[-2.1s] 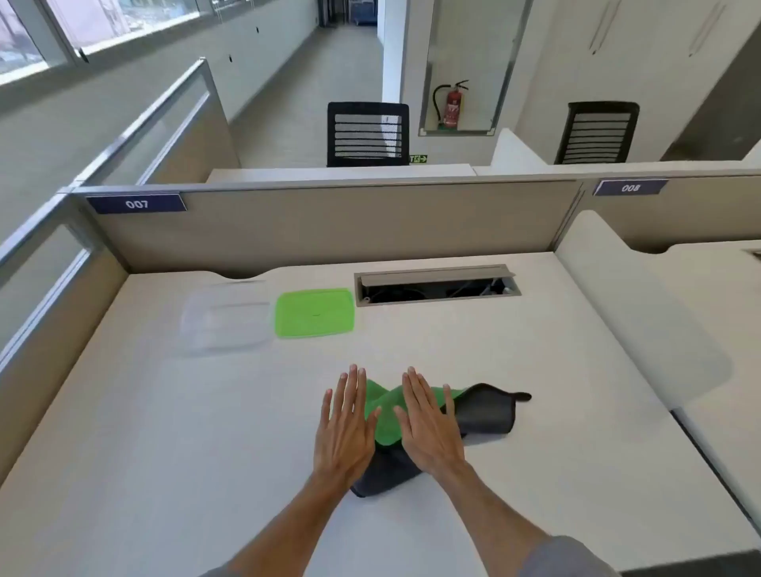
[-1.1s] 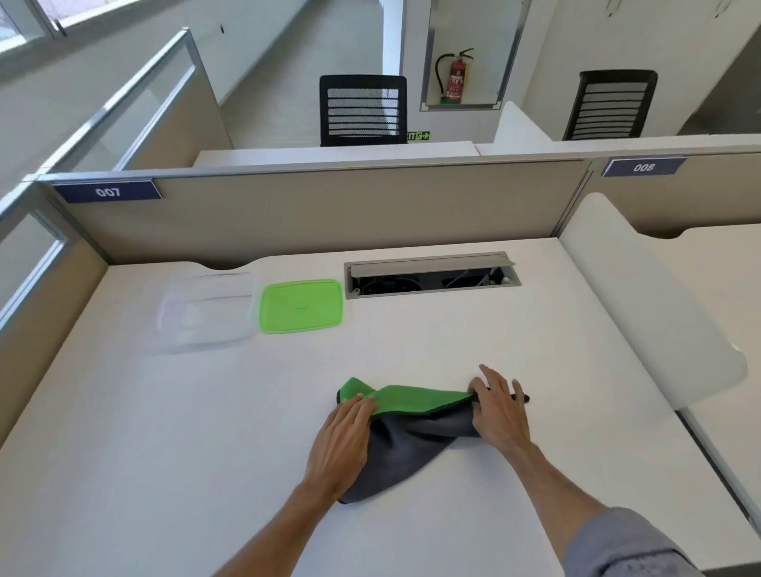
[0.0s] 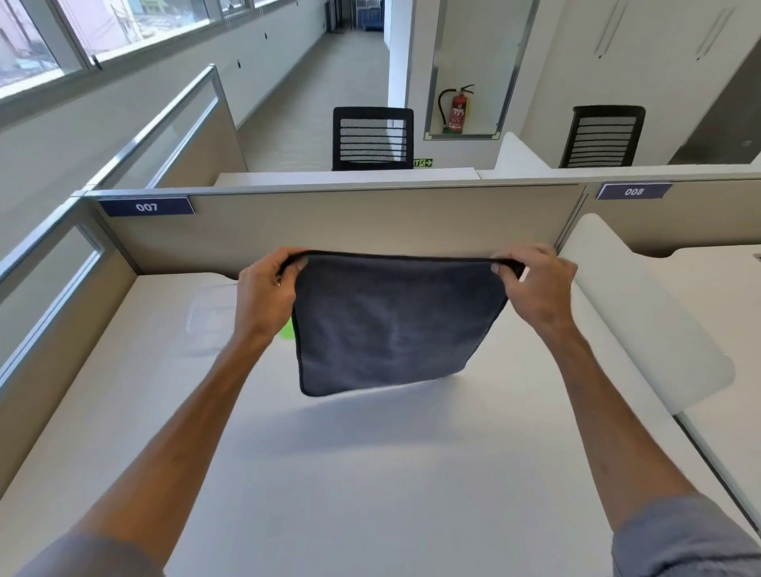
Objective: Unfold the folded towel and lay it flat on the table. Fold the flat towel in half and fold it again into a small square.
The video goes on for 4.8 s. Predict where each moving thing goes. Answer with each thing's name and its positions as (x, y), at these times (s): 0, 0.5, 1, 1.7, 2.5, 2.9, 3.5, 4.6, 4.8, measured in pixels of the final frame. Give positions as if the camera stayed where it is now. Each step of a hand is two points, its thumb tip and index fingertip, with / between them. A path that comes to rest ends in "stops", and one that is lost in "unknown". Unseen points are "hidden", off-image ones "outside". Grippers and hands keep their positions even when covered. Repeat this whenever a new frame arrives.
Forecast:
green and gray towel: (392, 319) (410, 348) (400, 434) (404, 431) (399, 383) (396, 371) (395, 367) (398, 371) (398, 373)
left hand: (300, 259)/(309, 252) (307, 350)/(319, 340) (327, 518)/(340, 485) (348, 543)/(367, 494) (341, 378)/(343, 376) (342, 356)/(342, 357) (343, 350)/(344, 348) (367, 390)/(354, 367) (386, 404)/(382, 376)
right hand: (496, 268)/(493, 262) (512, 339)/(506, 320) (501, 500)/(483, 496) (471, 518)/(460, 496) (464, 371)/(455, 365) (449, 346)/(441, 345) (447, 343)/(440, 339) (471, 398)/(486, 380) (466, 392)/(484, 394)

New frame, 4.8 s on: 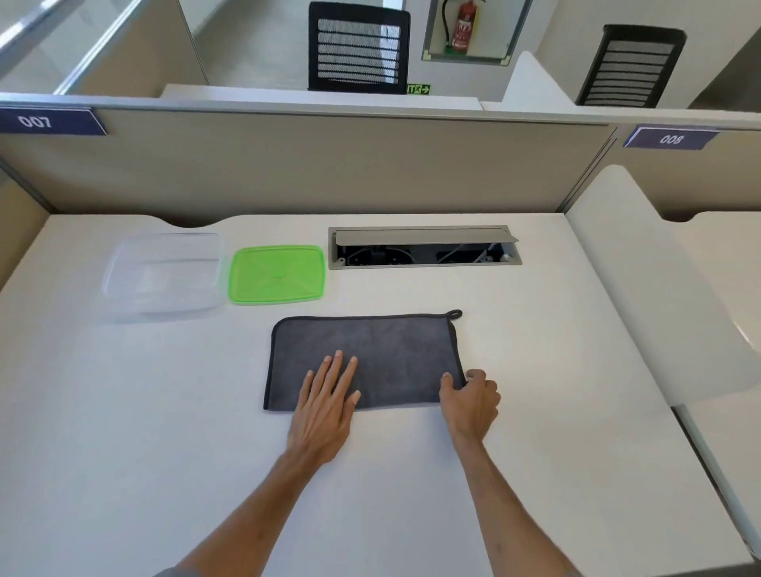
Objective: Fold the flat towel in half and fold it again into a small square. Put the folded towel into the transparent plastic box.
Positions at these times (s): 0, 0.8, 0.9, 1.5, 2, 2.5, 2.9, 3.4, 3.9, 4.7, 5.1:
green and gray towel: (366, 362) (354, 362) (344, 361) (314, 354) (316, 358) (320, 360) (316, 371) (317, 387) (321, 387) (291, 368) (194, 305)
left hand: (353, 391)/(349, 357) (345, 345)/(355, 337) (335, 322)/(355, 328) (281, 348)/(278, 331) (293, 355)/(286, 323) (311, 339)/(309, 311) (299, 334)/(299, 322) (266, 381)/(263, 360) (285, 359)/(266, 333) (247, 337)/(247, 339) (126, 265)/(142, 264)
right hand: (447, 378)/(467, 379) (389, 353)/(396, 346) (367, 359)/(374, 347) (289, 402)/(301, 384) (327, 387)/(340, 354) (347, 382)/(370, 358) (349, 392)/(368, 398) (362, 360)/(379, 345) (358, 364)/(365, 365) (326, 342)/(337, 342) (229, 272)/(241, 269)

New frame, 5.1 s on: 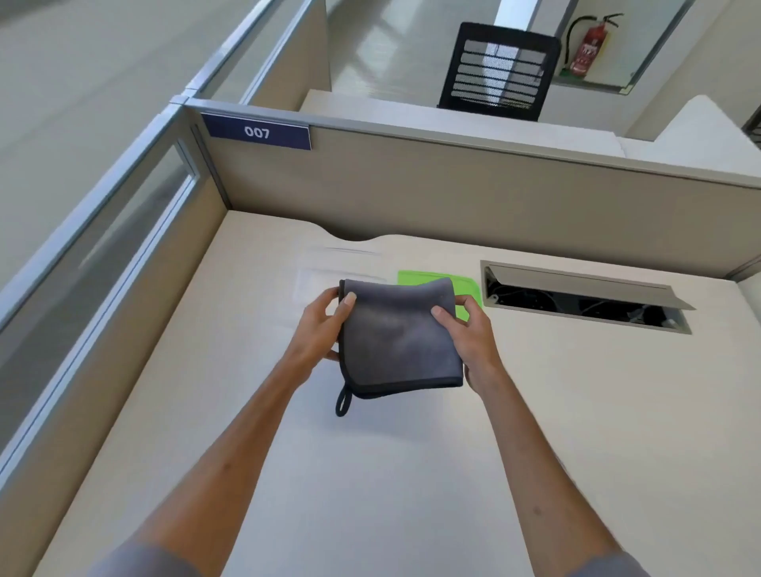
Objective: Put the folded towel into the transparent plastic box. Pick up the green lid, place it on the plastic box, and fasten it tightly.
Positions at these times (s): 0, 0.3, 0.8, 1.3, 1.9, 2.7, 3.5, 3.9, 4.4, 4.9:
green and gray towel: (400, 337) (361, 279) (349, 259) (346, 270) (350, 281) (349, 294) (356, 291) (354, 287) (347, 288) (347, 288)
green plastic lid: (449, 289) (449, 289) (449, 289) (449, 289) (449, 289) (449, 289) (449, 289) (449, 289) (439, 315) (445, 333)
left hand: (353, 292)/(355, 288) (319, 243)/(321, 243) (311, 222)/(310, 222) (306, 248)/(302, 238) (307, 266)/(302, 257) (318, 276)/(326, 268) (330, 274)/(329, 254) (349, 285)/(349, 256) (385, 332)/(403, 306) (417, 340)/(424, 307)
right hand: (433, 309)/(443, 307) (395, 260)/(405, 262) (383, 242)/(391, 245) (384, 265)/(387, 262) (380, 309)/(396, 266) (387, 287)/(373, 276) (387, 282)/(374, 256) (442, 343)/(431, 317) (443, 349)/(436, 341) (467, 336)/(456, 332)

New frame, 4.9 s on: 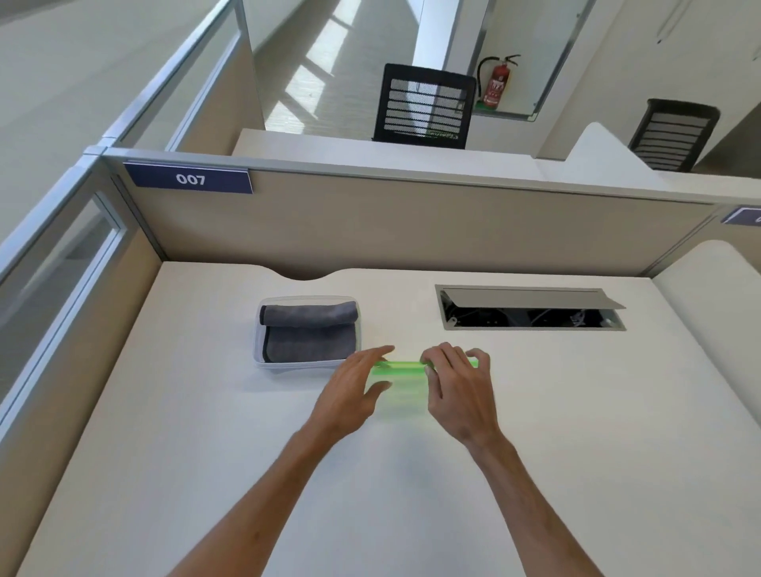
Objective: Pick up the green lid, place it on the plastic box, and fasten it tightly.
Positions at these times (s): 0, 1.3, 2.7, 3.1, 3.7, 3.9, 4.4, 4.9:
green plastic lid: (416, 368) (307, 327) stops
left hand: (388, 378)/(391, 343) (268, 317)/(259, 312) (256, 295)/(258, 303) (257, 296)/(260, 303) (255, 340)/(251, 342) (255, 343)/(251, 345) (256, 343)/(252, 333) (258, 338)/(251, 332)
right hand: (438, 368)/(427, 366) (357, 312)/(364, 317) (355, 294)/(361, 307) (353, 297)/(355, 306) (361, 339)/(363, 349) (360, 337)/(364, 357) stops

